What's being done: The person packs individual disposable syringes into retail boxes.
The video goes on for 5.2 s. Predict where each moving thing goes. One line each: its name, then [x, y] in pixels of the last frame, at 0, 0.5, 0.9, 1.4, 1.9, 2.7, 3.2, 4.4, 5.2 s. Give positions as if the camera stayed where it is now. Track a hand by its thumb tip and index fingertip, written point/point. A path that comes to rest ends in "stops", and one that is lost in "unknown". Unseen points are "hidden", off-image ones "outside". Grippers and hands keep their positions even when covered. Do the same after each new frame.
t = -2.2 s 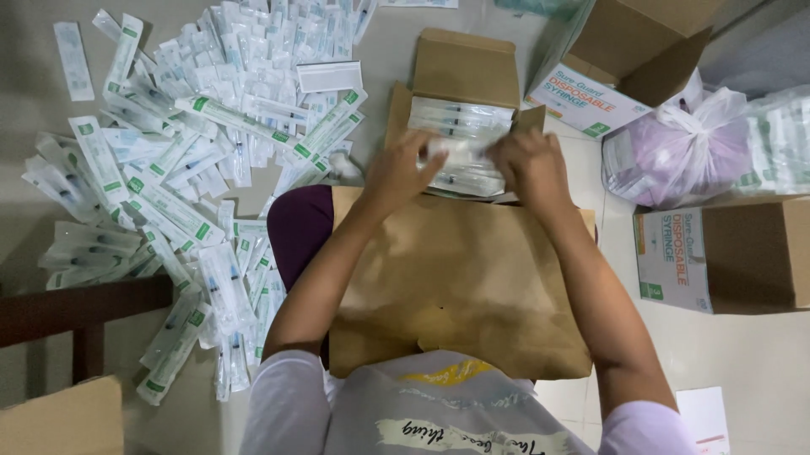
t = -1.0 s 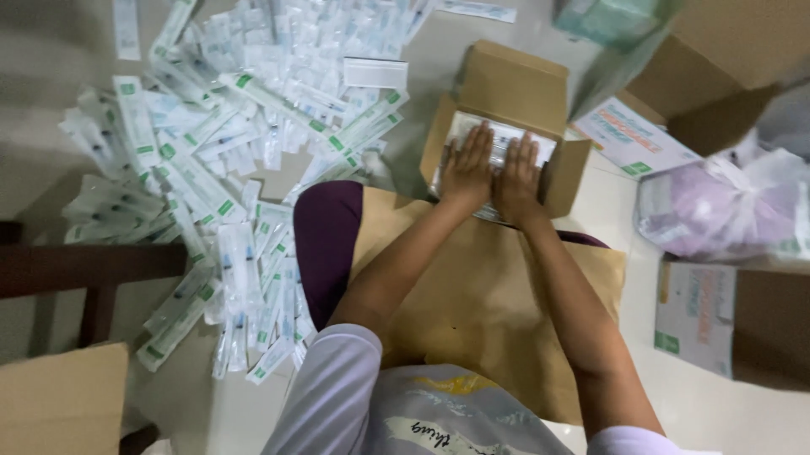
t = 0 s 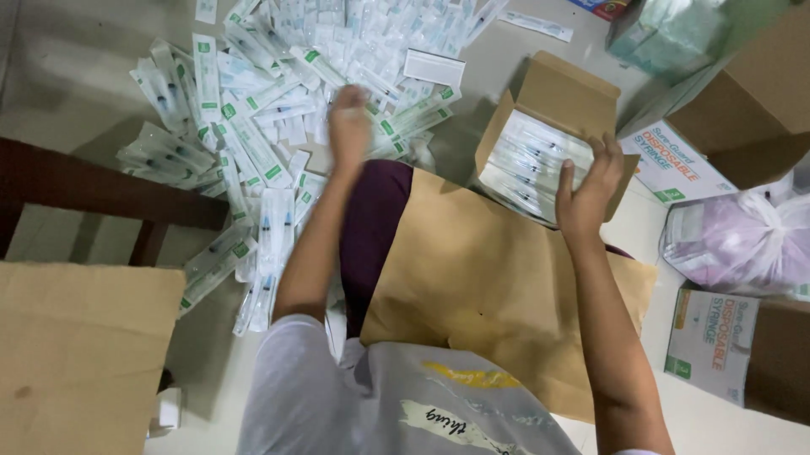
wrapped disposable syringe: hidden hidden [308, 152] [392, 197] [531, 247] [528, 242] [548, 237] [554, 167] hidden
left hand: [360, 97]/[363, 94] [324, 144]/[322, 140] [296, 165]/[297, 151] [356, 226]/[355, 225] [460, 261]/[488, 251] [511, 217]/[496, 191] [497, 207]/[501, 201] [511, 149]/[510, 147] [538, 174]/[545, 139]
right hand: [568, 162]/[595, 139] [539, 193]/[541, 175] [479, 191]/[476, 178] [472, 179]/[454, 173] [594, 226]/[591, 221] [557, 274]/[560, 259] [607, 265]/[615, 252] [592, 190]/[590, 183] [548, 182]/[569, 148]

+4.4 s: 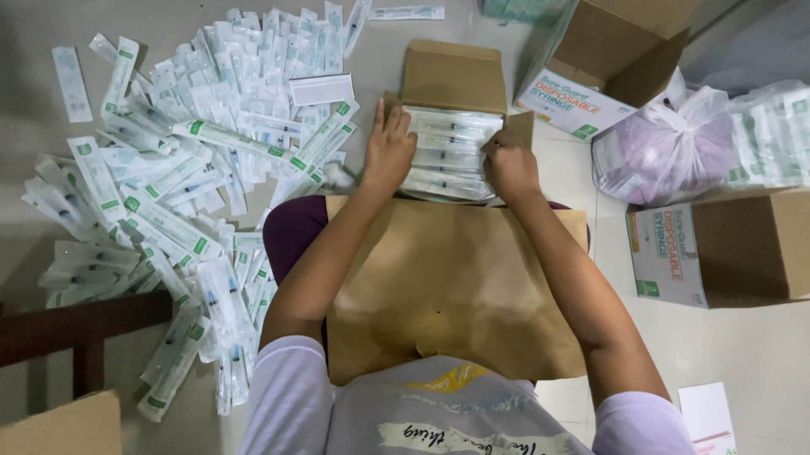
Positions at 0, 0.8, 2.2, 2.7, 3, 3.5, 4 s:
wrapped disposable syringe: hidden hidden hidden hidden [199, 195] [274, 198] [391, 210]
left hand: [405, 143]/[404, 141] [441, 157]/[434, 123] [200, 180]/[195, 174] [201, 203]/[177, 177] [190, 200]/[186, 189] [271, 224]/[268, 227] [379, 238]/[355, 205]
right hand: [491, 157]/[486, 151] [453, 162]/[459, 124] [439, 158]/[450, 133] [446, 162]/[450, 149] [446, 160]/[452, 148] [433, 160]/[428, 156] [431, 247]/[429, 234]

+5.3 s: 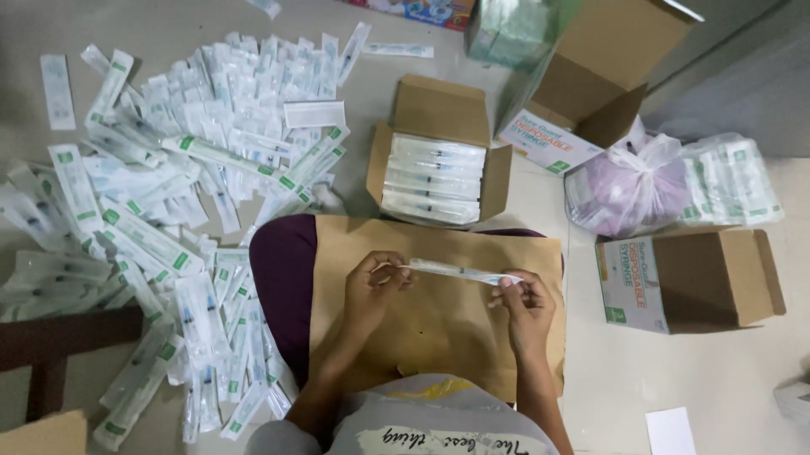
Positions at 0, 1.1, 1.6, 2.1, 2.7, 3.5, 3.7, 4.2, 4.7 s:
wrapped disposable syringe: [458, 272] [435, 279] [472, 293] [448, 258] [440, 241] [445, 247] [440, 219] [435, 195] hidden
left hand: [404, 271]/[401, 265] [386, 268]/[382, 257] [421, 292]/[415, 278] [391, 258]/[391, 242] [387, 240]/[389, 225] [387, 246]/[389, 240] [392, 215]/[383, 207] [389, 185]/[390, 179] [428, 196]/[426, 169]
right hand: [506, 281]/[506, 274] [484, 295]/[478, 288] [518, 301]/[516, 292] [503, 268]/[497, 262] [483, 256]/[490, 231] [504, 249]/[498, 241] [488, 226]/[495, 226] [477, 196]/[476, 191] [439, 203]/[443, 178]

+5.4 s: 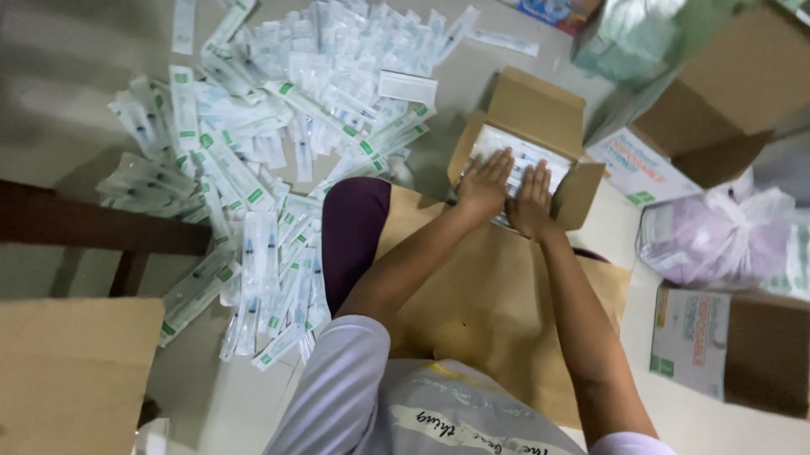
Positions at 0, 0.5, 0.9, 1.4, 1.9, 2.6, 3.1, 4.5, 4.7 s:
wrapped disposable syringe: [302, 148] [299, 145] [296, 144] [378, 180] [539, 228] [524, 235] [518, 220] hidden hidden
left hand: [503, 186]/[509, 153] [313, 144]/[311, 144] [312, 180]/[308, 171] [334, 198]/[326, 193] [470, 236]/[465, 215] [475, 203]/[476, 189] [455, 205]/[457, 194] [518, 182]/[519, 150] [511, 185]/[517, 151]
right hand: [506, 197]/[531, 165] [509, 186]/[531, 168] [509, 184]/[525, 170] [507, 194]/[513, 183] [570, 239]/[574, 229] [533, 257]/[532, 247] [562, 238]/[567, 237] [524, 180]/[538, 152] [517, 185]/[535, 155]

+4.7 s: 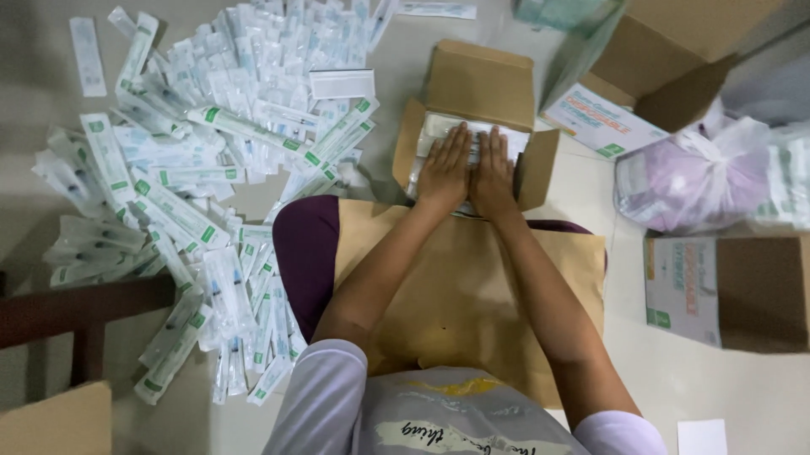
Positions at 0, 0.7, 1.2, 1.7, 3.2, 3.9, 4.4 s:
wrapped disposable syringe: hidden hidden hidden hidden [419, 249] [428, 246] [235, 228]
left hand: [466, 167]/[465, 132] [471, 162]/[466, 130] [333, 132]/[340, 121] [233, 190]/[230, 168] [348, 242]/[373, 227] [392, 243]/[379, 204] [162, 213]/[147, 184]
right hand: [472, 166]/[484, 132] [471, 166]/[481, 131] [475, 158]/[488, 135] [475, 157]/[485, 143] [473, 249]/[474, 228] [475, 264]/[478, 248] [447, 274]/[439, 261]

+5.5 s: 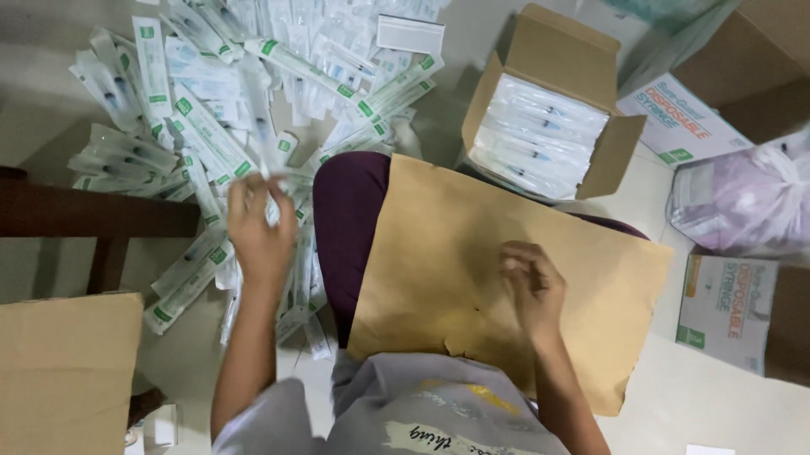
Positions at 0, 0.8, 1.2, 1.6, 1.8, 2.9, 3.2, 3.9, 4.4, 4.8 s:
wrapped disposable syringe: [261, 124] [522, 234] [520, 257] [529, 258] [530, 256] [535, 250] [533, 250] [543, 246] [541, 203] [536, 173]
left hand: [279, 194]/[280, 180] [508, 287]/[511, 259] [486, 224]/[492, 221] [480, 235]/[484, 227] [477, 235]/[478, 221] [461, 231]/[476, 220] [459, 229]/[475, 218] [475, 228]/[485, 219] [483, 186]/[481, 175] [477, 155]/[485, 152]
right hand: [509, 262]/[506, 252] [557, 273]/[555, 265] [576, 269]/[565, 267] [586, 267]/[572, 266] [585, 266]/[572, 255] [607, 273]/[594, 262] [603, 272]/[589, 263] [613, 267]/[598, 255] [594, 233]/[602, 223] [578, 205]/[578, 198]

